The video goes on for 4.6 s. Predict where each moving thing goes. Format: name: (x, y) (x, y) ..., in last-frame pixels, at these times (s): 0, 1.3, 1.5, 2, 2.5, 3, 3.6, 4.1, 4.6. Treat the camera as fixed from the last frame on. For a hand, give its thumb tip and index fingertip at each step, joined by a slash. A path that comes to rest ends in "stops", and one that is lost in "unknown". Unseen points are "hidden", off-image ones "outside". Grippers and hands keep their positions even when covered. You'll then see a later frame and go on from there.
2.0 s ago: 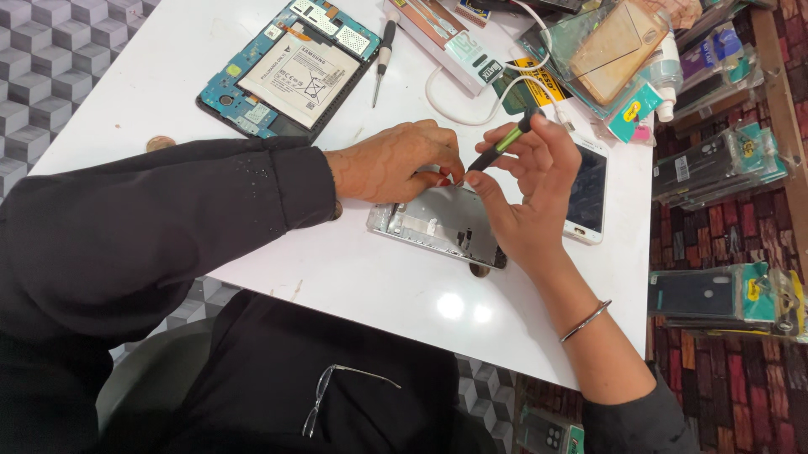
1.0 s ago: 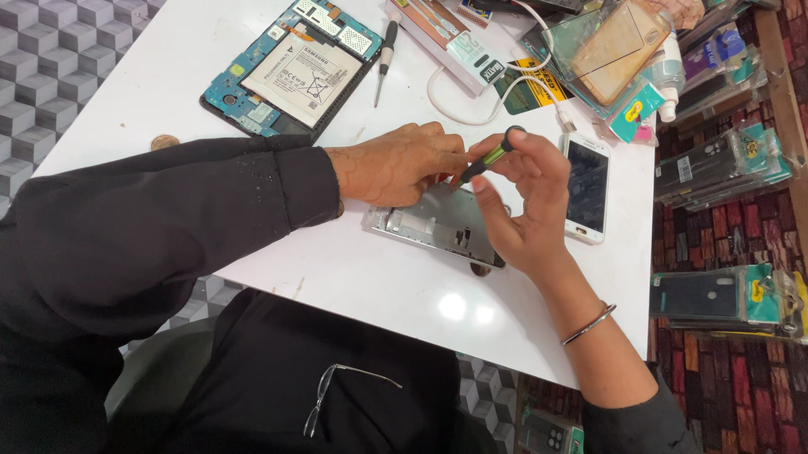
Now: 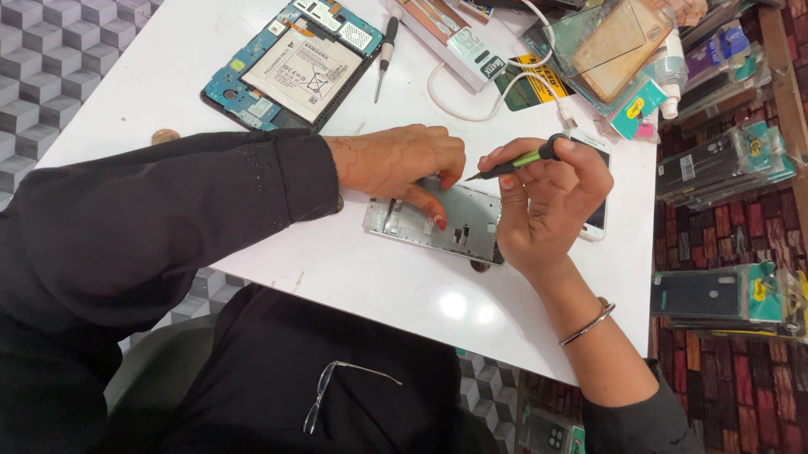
green and black precision screwdriver: (521, 160) (505, 155) (511, 153) (479, 154) (475, 147) (472, 139) (456, 144) (454, 138) (456, 133)
left hand: (440, 232)/(443, 185) (441, 138)/(444, 128) (442, 130)/(447, 120) (396, 211)/(410, 173) (396, 212)/(413, 173) (397, 212)/(413, 175) (401, 211)/(412, 174) (414, 216)/(423, 176) (412, 175)/(421, 170)
right hand: (508, 170)/(554, 148) (501, 170)/(532, 127) (494, 164)/(548, 132) (461, 170)/(515, 137) (460, 160)/(500, 126) (454, 155)/(503, 109) (437, 148)/(480, 119) (439, 148)/(482, 105) (447, 146)/(486, 100)

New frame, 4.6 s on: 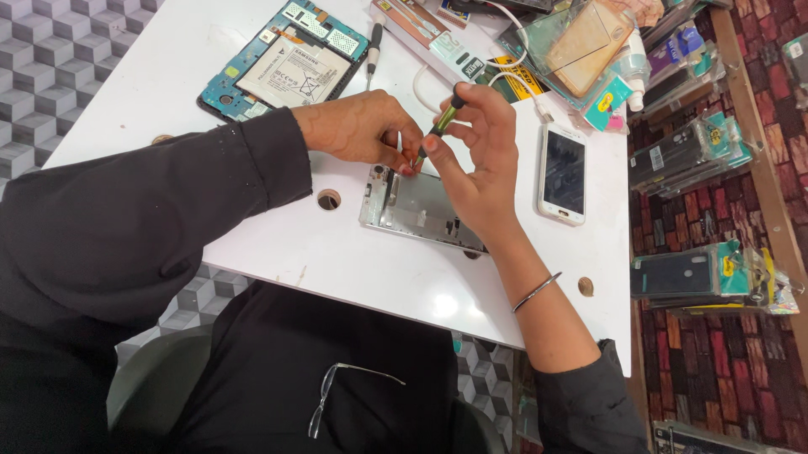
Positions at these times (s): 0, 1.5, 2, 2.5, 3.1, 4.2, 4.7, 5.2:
green and black precision screwdriver: (441, 125) (441, 133) (437, 139) (433, 142) (435, 132) stops
left hand: (401, 170)/(410, 165) (398, 199)/(398, 168) (397, 198)/(407, 171) (400, 199)/(421, 167) (396, 199)/(389, 170) (397, 195)/(402, 170) (399, 195)/(406, 175) (399, 195)/(409, 172)
right hand: (433, 138)/(466, 93) (435, 146)/(471, 112) (433, 148)/(460, 112) (434, 151)/(456, 120) (430, 148)/(462, 109) stops

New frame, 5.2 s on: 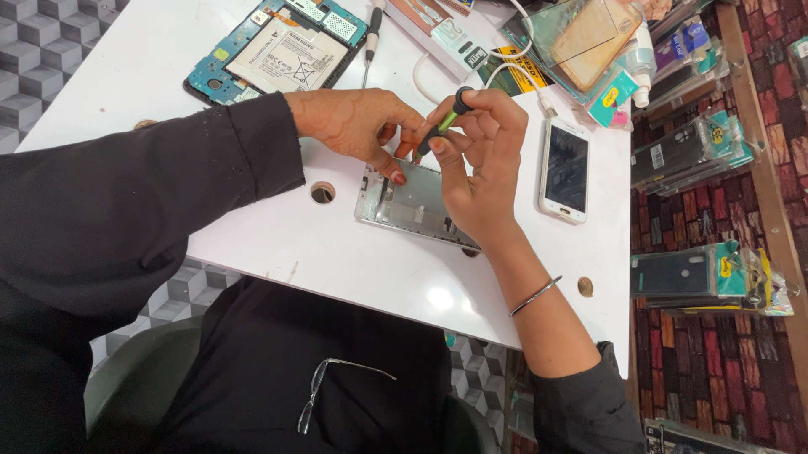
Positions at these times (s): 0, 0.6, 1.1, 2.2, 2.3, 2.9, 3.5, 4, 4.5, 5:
green and black precision screwdriver: (443, 125) (442, 125) (442, 126) (438, 131) (438, 132) (437, 132) (447, 131) (495, 120) (507, 115) (506, 106)
left hand: (399, 190)/(410, 167) (399, 192)/(409, 169) (398, 191)/(406, 169) (391, 201)/(413, 165) (384, 208)/(417, 166) (380, 209)/(403, 162) (383, 208)/(406, 161) (416, 179)/(409, 159) (423, 143)/(418, 138) (431, 141)/(422, 128)
right hand: (432, 137)/(471, 103) (434, 138)/(468, 104) (432, 136)/(468, 105) (419, 144)/(463, 110) (419, 145)/(463, 107) (421, 143)/(460, 107) (445, 137)/(478, 112) (489, 129)/(524, 109) (503, 120)/(536, 98) (494, 113)/(548, 84)

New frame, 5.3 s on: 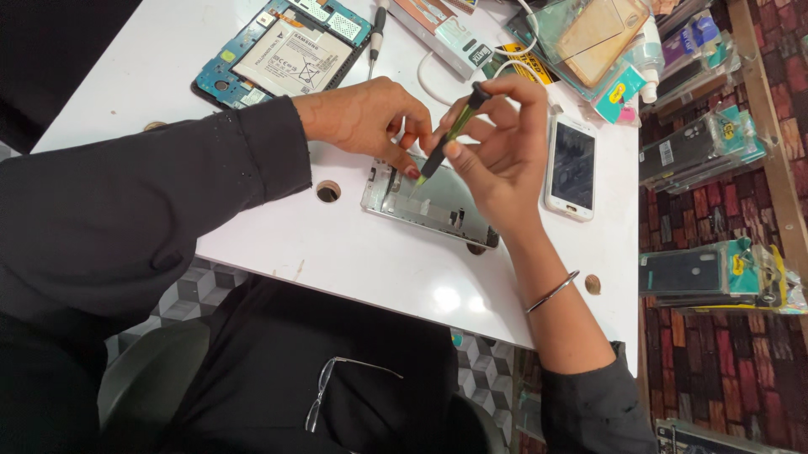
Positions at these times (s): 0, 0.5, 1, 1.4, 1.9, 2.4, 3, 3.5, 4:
green and black precision screwdriver: (453, 132) (428, 146) (425, 151) (409, 170) (413, 175) (409, 177) (408, 173) (414, 164) (414, 166)
left hand: (411, 183)/(418, 154) (406, 169)/(403, 155) (405, 173)/(405, 152) (395, 168)/(405, 156) (395, 181)/(402, 153) (396, 181)/(402, 155) (391, 181)/(405, 153) (390, 180)/(393, 156) (390, 180)/(392, 155)
right hand: (444, 144)/(488, 91) (422, 158)/(463, 112) (418, 166)/(457, 117) (389, 196)/(430, 144) (402, 199)/(438, 154) (401, 200)/(433, 159) (402, 199)/(432, 150) (412, 188)/(438, 144) (413, 184)/(440, 142)

